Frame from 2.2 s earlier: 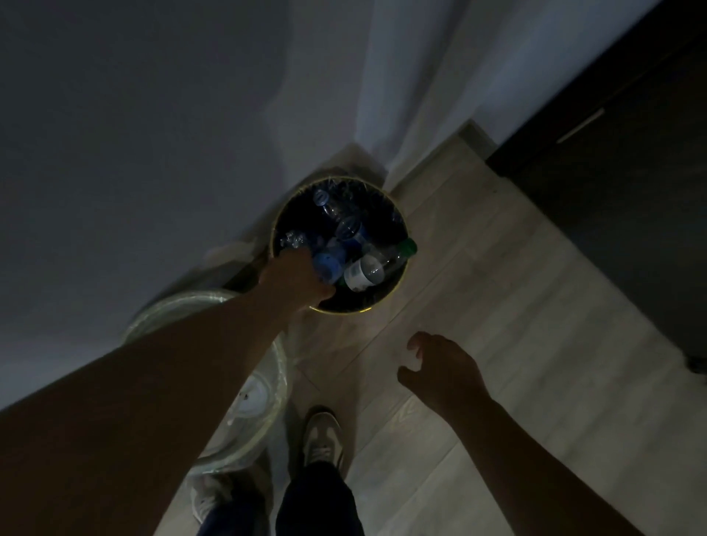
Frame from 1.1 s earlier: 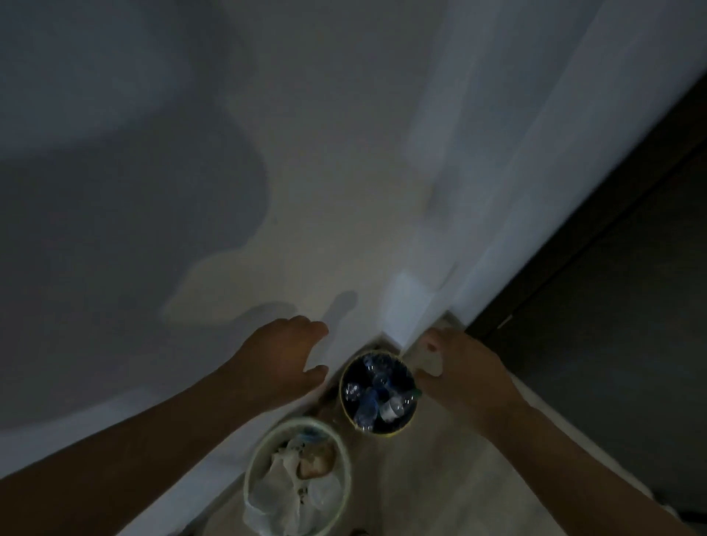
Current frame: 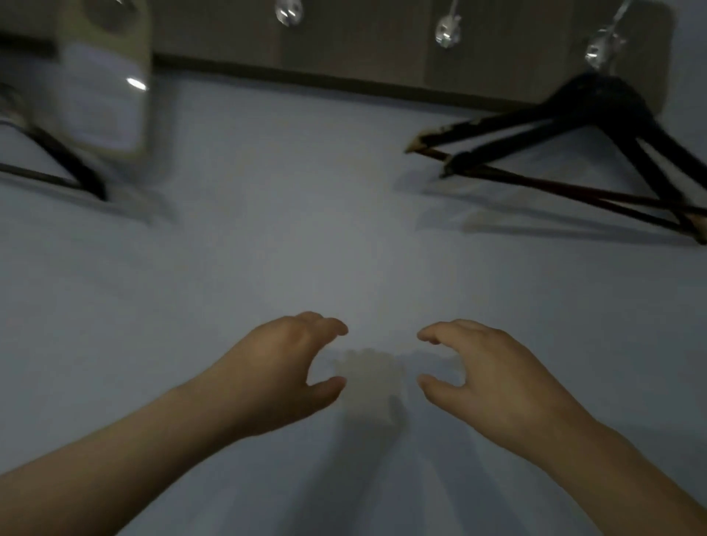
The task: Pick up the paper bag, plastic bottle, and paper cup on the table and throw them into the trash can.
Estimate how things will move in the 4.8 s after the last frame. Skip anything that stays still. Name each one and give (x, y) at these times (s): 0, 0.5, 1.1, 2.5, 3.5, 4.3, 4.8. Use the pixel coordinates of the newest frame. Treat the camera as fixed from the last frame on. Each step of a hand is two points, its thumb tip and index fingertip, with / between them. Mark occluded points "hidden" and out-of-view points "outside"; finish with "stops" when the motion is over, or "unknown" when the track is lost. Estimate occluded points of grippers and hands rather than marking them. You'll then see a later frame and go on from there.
left hand: (359, 371)/(363, 313) outside unknown
right hand: (415, 368)/(406, 321) outside unknown

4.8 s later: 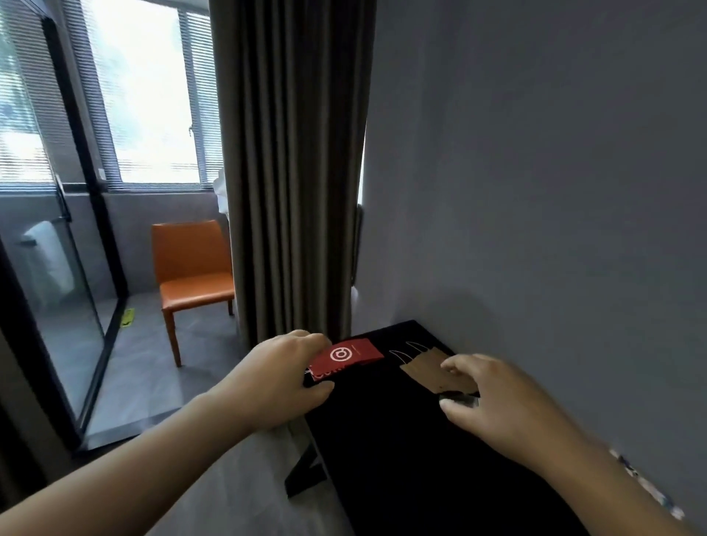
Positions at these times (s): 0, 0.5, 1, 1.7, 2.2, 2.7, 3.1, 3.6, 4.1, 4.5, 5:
red paper bag: (344, 356) (344, 356) (344, 356) (344, 356) (344, 358) (343, 362) (343, 359) (366, 328) (414, 299) (468, 293) outside
clear plastic bottle with green and white label: (464, 400) (464, 400) (464, 400) (464, 400) (477, 395) (474, 394) (470, 388) (467, 352) (513, 330) (657, 368) hidden
left hand: (338, 382)/(339, 349) (330, 321)/(336, 310) (360, 322)/(365, 315) (376, 348)/(377, 342) (370, 365)/(371, 350) (367, 366)/(368, 347) (368, 362)/(367, 343) (389, 332)/(392, 320) (442, 313)/(457, 297) (521, 336)/(562, 290) unknown
right hand: (437, 397)/(434, 357) (388, 341)/(396, 322) (407, 335)/(411, 332) (435, 367)/(450, 363) (446, 390)/(473, 391) (443, 401)/(464, 395) (442, 397)/(475, 386) (443, 364)/(475, 352) (476, 345)/(517, 329) (558, 385)/(661, 360) unknown

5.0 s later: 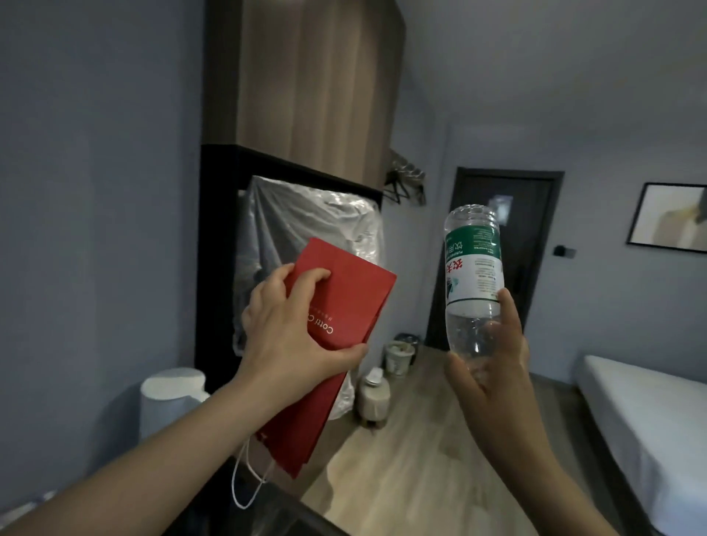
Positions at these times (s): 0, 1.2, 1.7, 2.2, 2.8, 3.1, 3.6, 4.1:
red paper bag: (320, 351) (457, 276) (461, 268) (450, 260) (466, 260) (461, 262) (441, 262) (435, 265)
clear plastic bottle with green and white label: (474, 287) (535, 259) (510, 259) (490, 254) (494, 255) (486, 260) (463, 258) (451, 262)
left hand: (368, 349)/(331, 269) (474, 277)/(458, 249) (471, 270)/(456, 248) (459, 261)/(448, 245) (469, 263)/(461, 251) (463, 266)/(457, 255) (444, 266)/(437, 258) (436, 269)/(429, 265)
right hand: (446, 354)/(500, 287) (518, 285)/(547, 254) (502, 278)/(520, 256) (483, 268)/(497, 251) (490, 267)/(501, 252) (484, 270)/(493, 257) (462, 266)/(468, 255) (451, 268)/(455, 259)

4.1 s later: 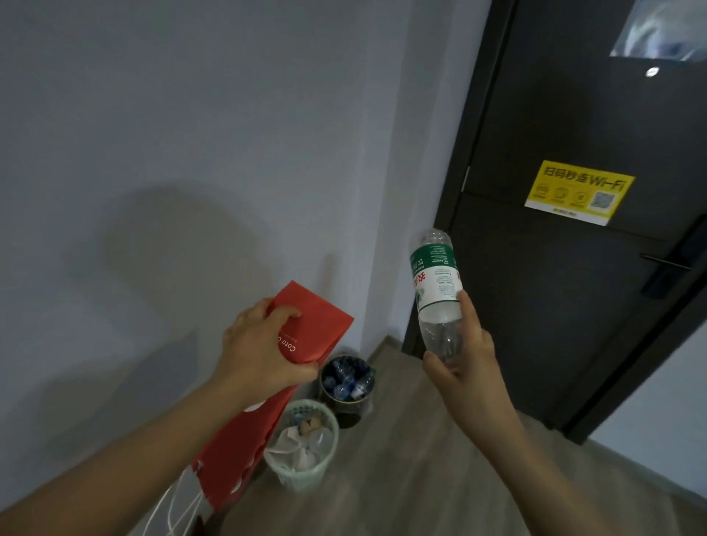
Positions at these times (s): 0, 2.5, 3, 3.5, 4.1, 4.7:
red paper bag: (271, 389) hidden hidden (300, 406) (302, 325) hidden
clear plastic bottle with green and white label: (437, 296) (353, 369) (341, 366) (345, 367) (345, 367) hidden
right hand: (424, 350)/(465, 287) (356, 377)/(358, 367) (341, 372)/(343, 363) (343, 370)/(347, 365) (345, 289)/(343, 281) (326, 169)/(314, 154)

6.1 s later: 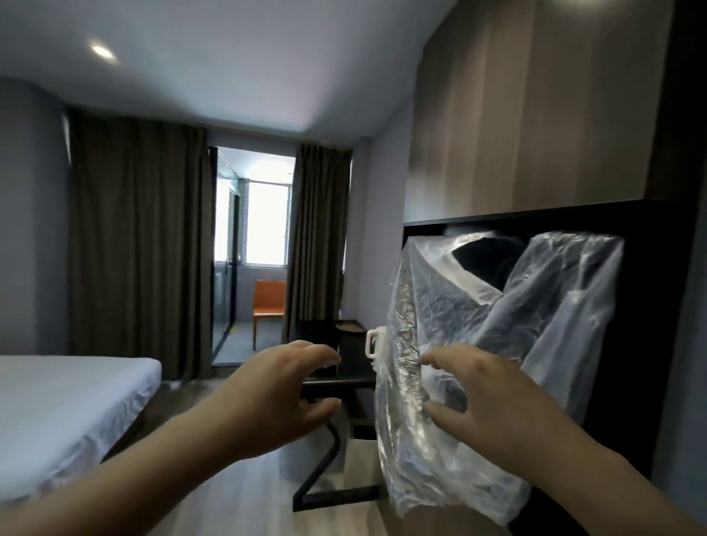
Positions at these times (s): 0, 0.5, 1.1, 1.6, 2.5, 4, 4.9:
blue and white paper cup: hidden hidden hidden hidden hidden (360, 312) (374, 339)
left hand: (347, 401)/(355, 351) (303, 322)/(304, 304) (259, 290)/(262, 279) (263, 285)/(267, 276) (285, 274)/(289, 268) (343, 301)/(348, 300) (351, 319)/(356, 320)
right hand: (415, 397)/(406, 350) (344, 323)/(339, 303) (286, 298)/(287, 285) (281, 288)/(283, 279) (298, 278)/(302, 272) (357, 313)/(363, 313) (371, 340)/(382, 337)

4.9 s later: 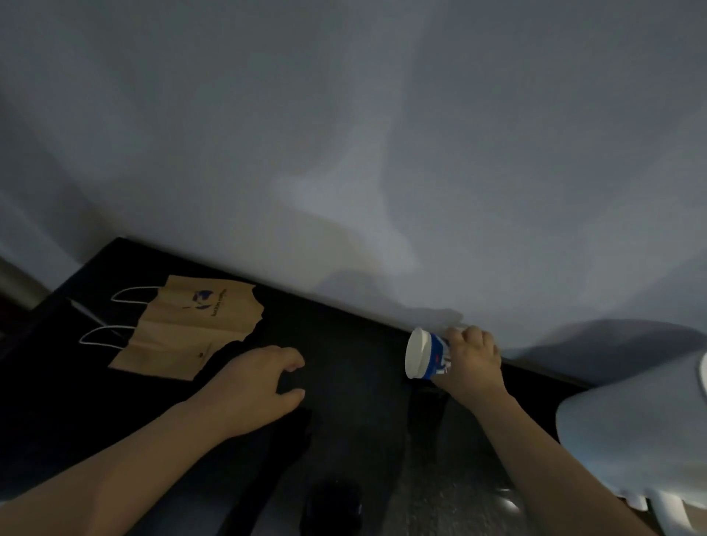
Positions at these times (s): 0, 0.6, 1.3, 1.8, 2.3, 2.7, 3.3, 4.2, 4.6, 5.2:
blue and white paper cup: (440, 356) (381, 369) (284, 356) (275, 359) (279, 364) (283, 365) (435, 447) hidden hidden hidden
torn brown paper bag: (190, 326) (190, 326) (195, 321) (199, 322) (202, 322) (191, 315) (326, 278) hidden hidden hidden
left hand: (311, 386)/(314, 355) (240, 384)/(236, 353) (197, 356)/(147, 323) (204, 372)/(153, 326) (189, 363)/(155, 343) (175, 344)/(142, 322) (277, 334)/(265, 266) unknown
right hand: (435, 372)/(449, 326) (365, 380)/(391, 336) (264, 371)/(295, 325) (256, 373)/(288, 328) (259, 378)/(292, 333) (262, 378)/(300, 336) (398, 438)/(473, 394) unknown

